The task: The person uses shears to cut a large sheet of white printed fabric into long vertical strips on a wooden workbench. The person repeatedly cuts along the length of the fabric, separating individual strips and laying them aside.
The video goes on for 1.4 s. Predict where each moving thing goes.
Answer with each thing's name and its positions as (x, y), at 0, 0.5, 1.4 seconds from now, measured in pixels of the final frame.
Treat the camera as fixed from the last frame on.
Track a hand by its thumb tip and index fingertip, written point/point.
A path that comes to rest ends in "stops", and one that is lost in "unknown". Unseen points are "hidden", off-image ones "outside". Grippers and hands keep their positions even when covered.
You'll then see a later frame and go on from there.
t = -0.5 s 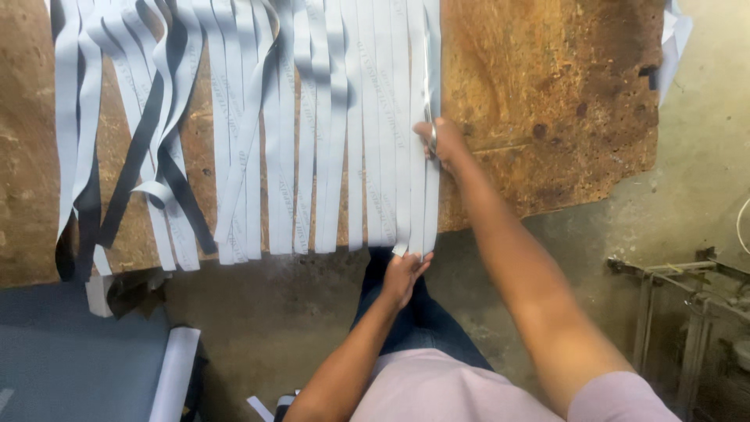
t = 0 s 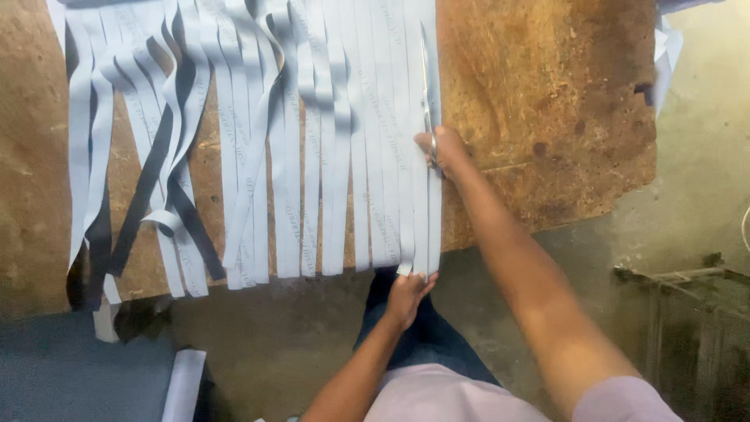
metal shears: (429, 108) (428, 87) (425, 37)
right hand: (416, 138)/(425, 143) (412, 114)/(423, 121) (409, 65)/(416, 73)

